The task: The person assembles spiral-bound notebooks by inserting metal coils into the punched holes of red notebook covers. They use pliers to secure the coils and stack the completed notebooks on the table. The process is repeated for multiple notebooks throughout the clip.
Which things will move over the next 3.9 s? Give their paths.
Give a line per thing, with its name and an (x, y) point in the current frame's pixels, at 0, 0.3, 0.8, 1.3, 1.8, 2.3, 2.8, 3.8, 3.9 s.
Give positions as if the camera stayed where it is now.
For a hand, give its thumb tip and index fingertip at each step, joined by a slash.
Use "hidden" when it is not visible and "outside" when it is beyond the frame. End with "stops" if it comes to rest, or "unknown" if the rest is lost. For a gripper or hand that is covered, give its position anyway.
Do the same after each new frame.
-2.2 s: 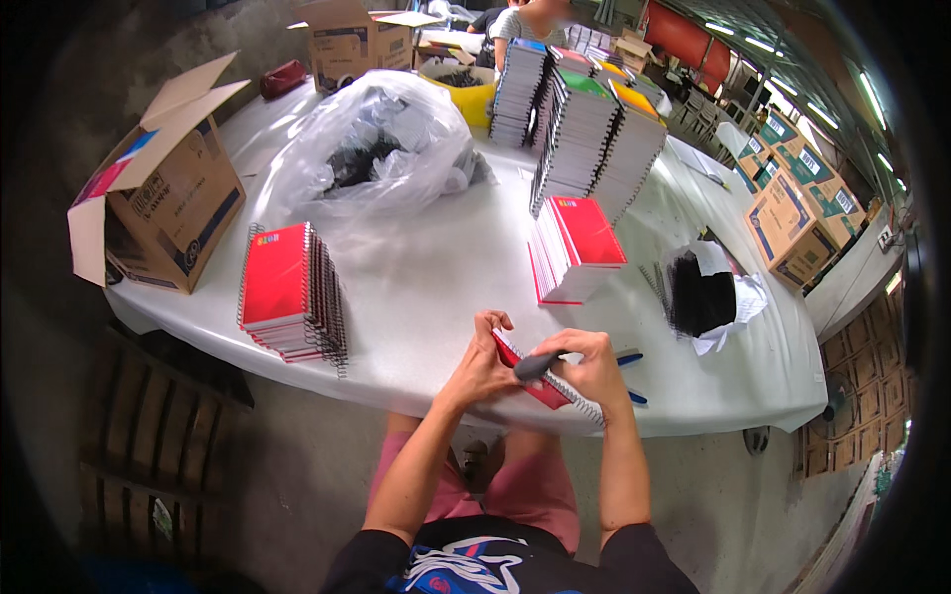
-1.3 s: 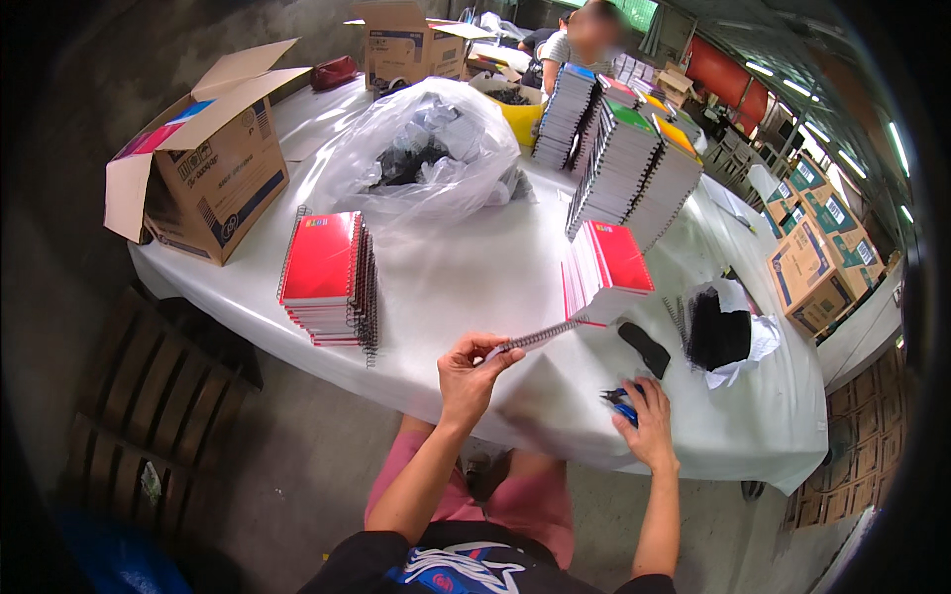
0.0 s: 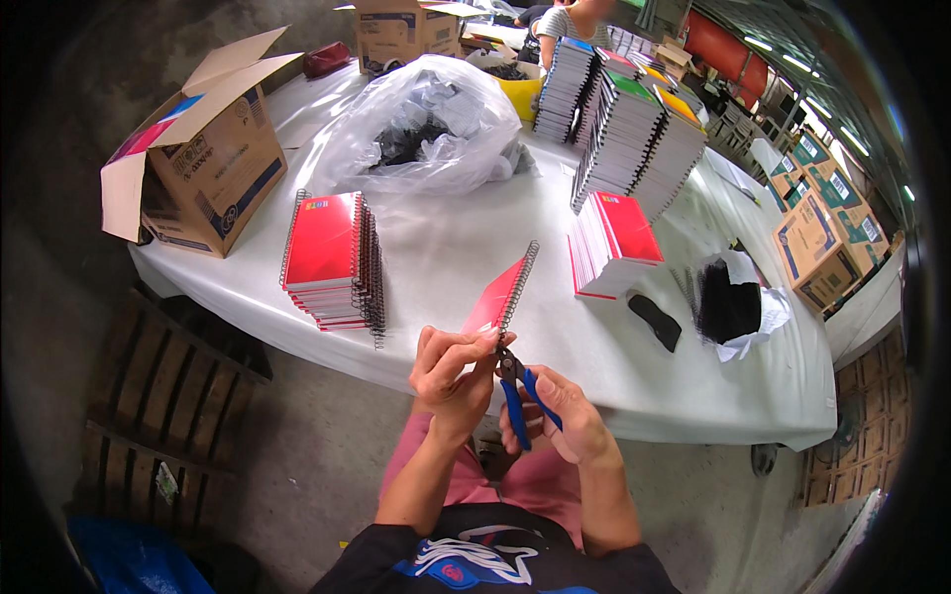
blue-handled pliers: (519, 392) (604, 370) (648, 361) stops
red notebook: (498, 298) (466, 322) (396, 258) (330, 233) stops
red notebook: (627, 227) (627, 227) (627, 227) (627, 227) (627, 227) (617, 223) (554, 350) stops
metal spiral coil: (517, 291) (464, 292) (368, 245) (292, 238) stops
left hand: (497, 338)/(487, 337) (420, 315)/(384, 301) (329, 325)/(276, 304) (309, 277)/(294, 259) (273, 295)/(248, 280) (497, 341)/(481, 307) (574, 371)/(550, 333) (577, 366)/(558, 346) (575, 367)/(556, 348)
right hand: (539, 382)/(509, 373) (595, 371)/(610, 349) (439, 251)/(458, 201) (356, 215)/(369, 189) (624, 210)/(646, 197) (642, 235)/(638, 233) (659, 308)/(671, 286) (715, 306)/(725, 288) (715, 304)/(725, 285)

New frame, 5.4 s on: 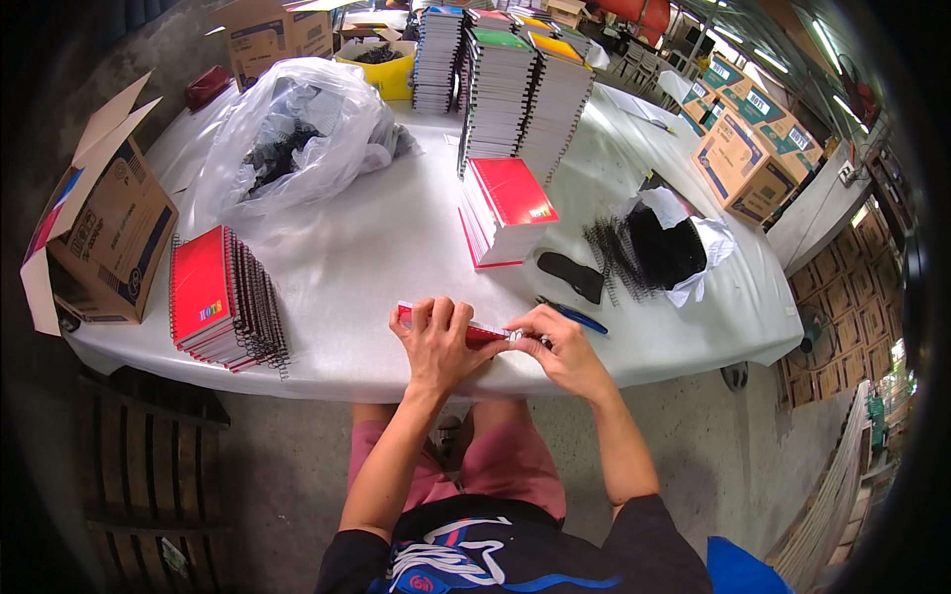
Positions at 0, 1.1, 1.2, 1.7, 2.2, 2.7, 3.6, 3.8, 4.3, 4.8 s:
blue-handled pliers: (572, 316) (572, 316) (572, 316) (572, 316) (572, 316) (572, 316) (569, 326) (522, 380) (474, 388) (560, 344)
black rubber pad: (571, 275) (566, 289) (517, 336) (518, 339) (493, 354) (468, 318) stops
red notebook: (458, 328) (454, 331) (457, 337) (464, 340) (463, 356) (465, 349) (458, 320) (452, 323) (452, 306) (432, 313)
metal spiral coil: (519, 337) (535, 354) (537, 371) (522, 369) (515, 369) (484, 350) (463, 307) (459, 315) (461, 304) (424, 289)
left hand: (510, 341)/(464, 320) (497, 352)/(459, 327) (497, 356)/(461, 329) (494, 357)/(455, 330) (481, 360)/(440, 320) (478, 358)/(418, 300) (436, 327)/(376, 290) (449, 332)/(385, 294) (435, 339)/(390, 314) (393, 317)/(333, 290)
right hand: (518, 337)/(513, 326) (555, 309)/(550, 280) (515, 347)/(503, 333) (523, 337)/(506, 325) (502, 352)/(482, 337) (483, 326)/(464, 311) (570, 341)/(577, 317) (511, 384)/(513, 339) (465, 405)/(466, 356) (551, 354)/(560, 322)

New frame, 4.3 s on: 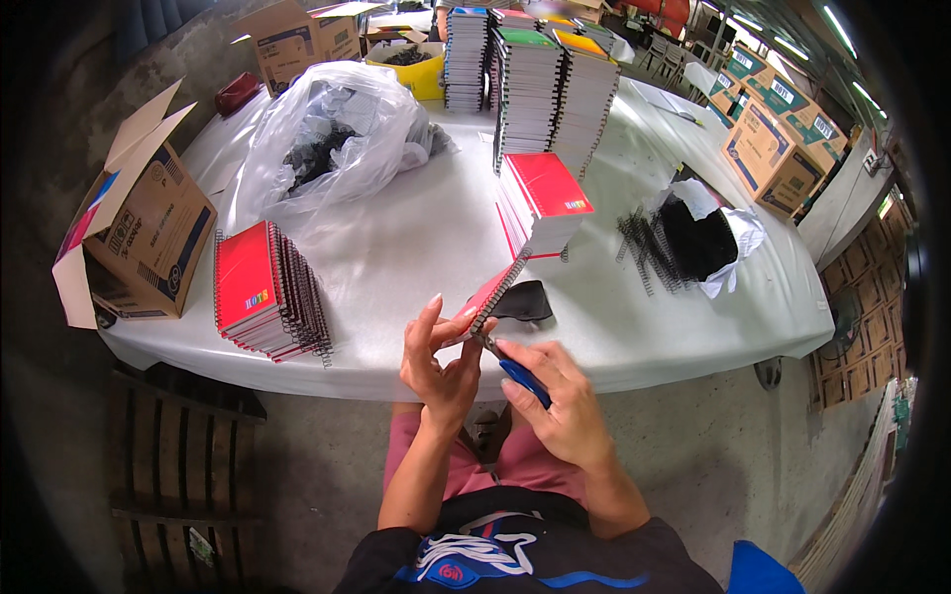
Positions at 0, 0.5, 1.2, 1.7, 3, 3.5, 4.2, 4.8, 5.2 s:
blue-handled pliers: (514, 370) (596, 333) (635, 328) stops
red notebook: (492, 294) (472, 301) (328, 208) (250, 280) (242, 272) stops
red notebook: (548, 184) (548, 184) (548, 184) (548, 184) (461, 301) (444, 354) (459, 362) (460, 348) (468, 345)
metal spiral coil: (501, 291) (465, 277) (284, 226) (212, 294) (271, 262) stops
metal spiral coil: hidden hidden hidden hidden hidden (565, 243) (554, 345) (527, 351) (555, 373)
left hand: (476, 326)/(433, 300) (435, 305)/(377, 279) (272, 315)/(229, 296) (233, 323)/(213, 308) (458, 301)/(438, 271) (459, 358)/(455, 345) (503, 358)/(462, 345) (514, 350)/(476, 333) (500, 360)/(473, 336)
right hand: (505, 389)/(506, 341) (588, 343)/(596, 312) (347, 172)/(341, 141) (223, 248)/(209, 256) (488, 322)/(503, 286) (561, 217)/(564, 201) (541, 342)/(534, 329) (519, 350)/(513, 340) (524, 339)/(508, 324)

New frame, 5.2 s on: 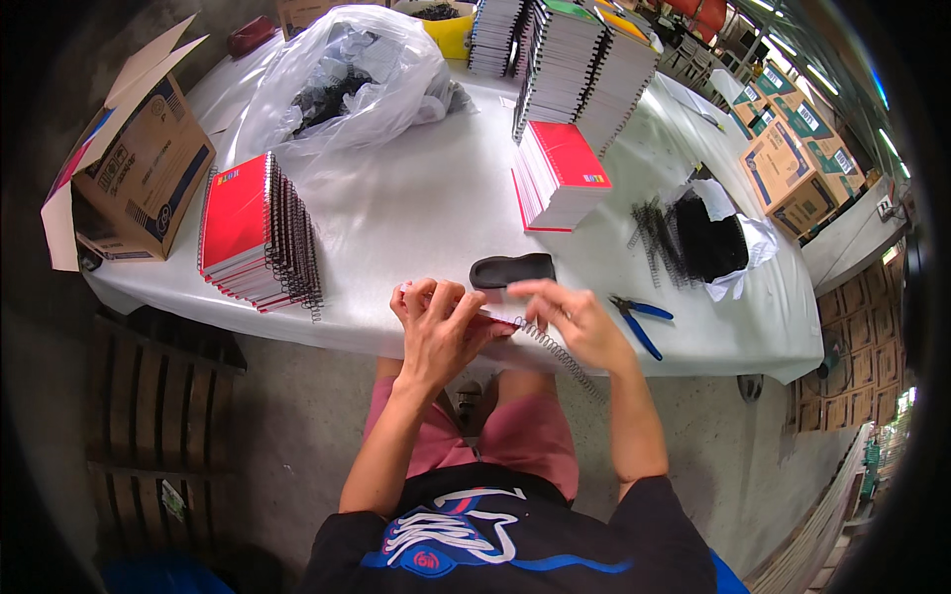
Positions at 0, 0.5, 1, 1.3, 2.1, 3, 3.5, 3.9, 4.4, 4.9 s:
blue-handled pliers: (636, 318) (636, 318) (636, 318) (636, 318) (636, 318) (636, 320) (577, 340) (527, 328) (570, 313) (639, 314)
black rubber pad: (513, 270) (569, 311) (533, 335) (529, 286) (541, 284) (538, 267) stops
red notebook: (468, 312) (468, 307) (471, 315) (491, 322) (498, 314) (502, 290) (506, 281) (500, 252) (463, 271) (460, 281)
metal spiral coil: (559, 353) (557, 332) (573, 348) (538, 328) (528, 320) (508, 281) (506, 270) (513, 250) (467, 249) (450, 244)
left hand: (503, 332)/(478, 303) (510, 333)/(478, 307) (507, 333)/(467, 303) (498, 324)/(462, 302) (522, 327)/(455, 263) (485, 287)/(471, 273) (483, 283)/(472, 274) (484, 287)/(479, 268) (443, 265)/(405, 243) (377, 299)/(337, 261)
right hand: (532, 314)/(517, 295) (552, 310)/(542, 292) (536, 316)/(517, 306) (542, 300)/(523, 289) (523, 295)/(509, 282) (624, 332)/(648, 298) (561, 345)/(570, 304) (511, 348)/(516, 304) (559, 315)/(562, 280) (499, 275)/(525, 218)

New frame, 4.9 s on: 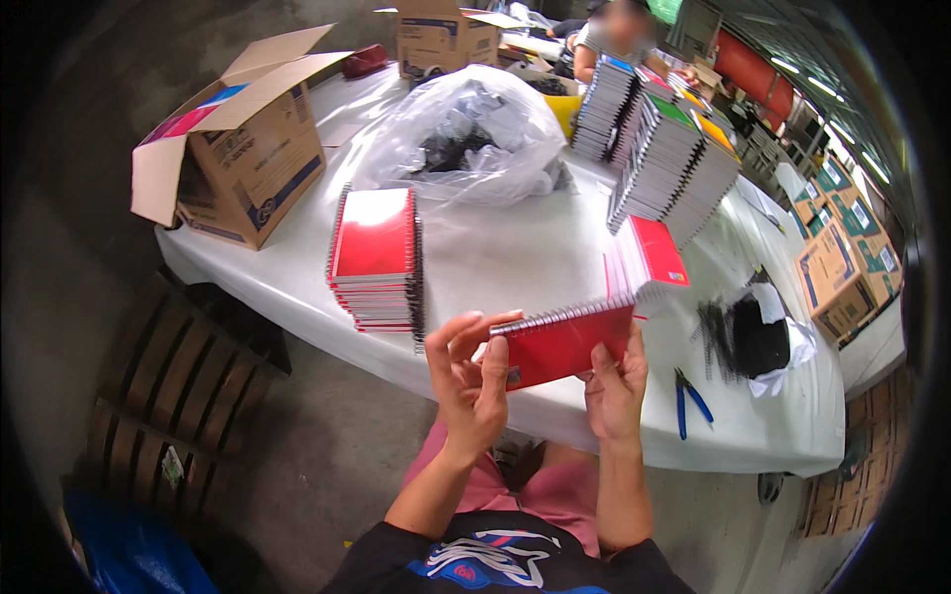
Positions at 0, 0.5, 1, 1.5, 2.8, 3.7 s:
red notebook: (565, 346) (372, 218) (375, 228) stops
red notebook: (658, 252) (658, 252) (658, 252) (658, 252) (541, 366) (543, 360)
metal spiral coil: (565, 313) (337, 218) (338, 228) stops
left hand: (503, 348)/(473, 308) (343, 276)/(314, 254) (340, 273)/(325, 250) (282, 301)/(269, 279) (573, 376)/(544, 361) (578, 371)/(552, 356)
right hand: (592, 346)/(616, 301) (382, 185)/(392, 160) (395, 171)/(414, 147) (626, 210)/(666, 178) (722, 295)/(730, 278) (599, 382)/(589, 369)

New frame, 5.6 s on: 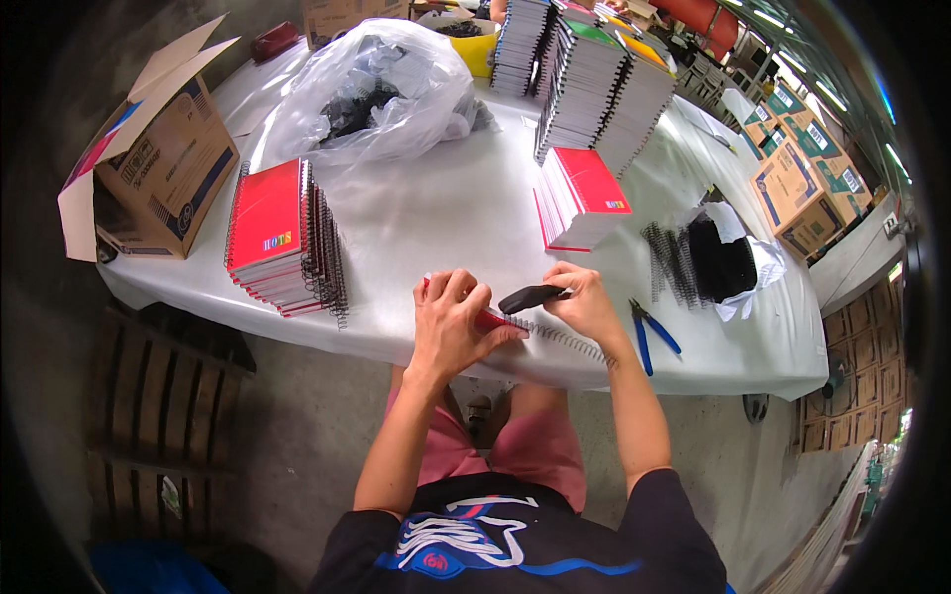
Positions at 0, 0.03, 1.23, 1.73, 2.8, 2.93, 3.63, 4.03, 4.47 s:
blue-handled pliers: (648, 330) (648, 330) (648, 330) (648, 330) (550, 359) (530, 374) (632, 326) stops
black rubber pad: (532, 297) (550, 313) (519, 294) (518, 275) (550, 284) (550, 284) (550, 284) (550, 284) hidden
red notebook: (483, 316) (485, 322) (502, 325) (507, 318) (512, 276) (513, 276) (488, 271) (370, 164) (265, 236)
metal spiral coil: (559, 339) (556, 346) (522, 327) (515, 305) (528, 276) (529, 277) (472, 242) (330, 166) (302, 237)
left hand: (521, 336)/(479, 308) (520, 337)/(481, 308) (518, 333)/(455, 278) (494, 301)/(453, 283) (498, 309)/(474, 287) (496, 311)/(479, 296) (444, 281)/(408, 254) (251, 293)/(210, 279) (261, 267)/(217, 250)
right hand: (550, 305)/(533, 293) (550, 311)/(534, 299) (518, 297)/(506, 283) (550, 276)/(538, 252) (523, 374)/(529, 333) (538, 376)/(522, 339) (555, 302)/(567, 263) (422, 135)/(427, 99) (227, 208)/(171, 195)

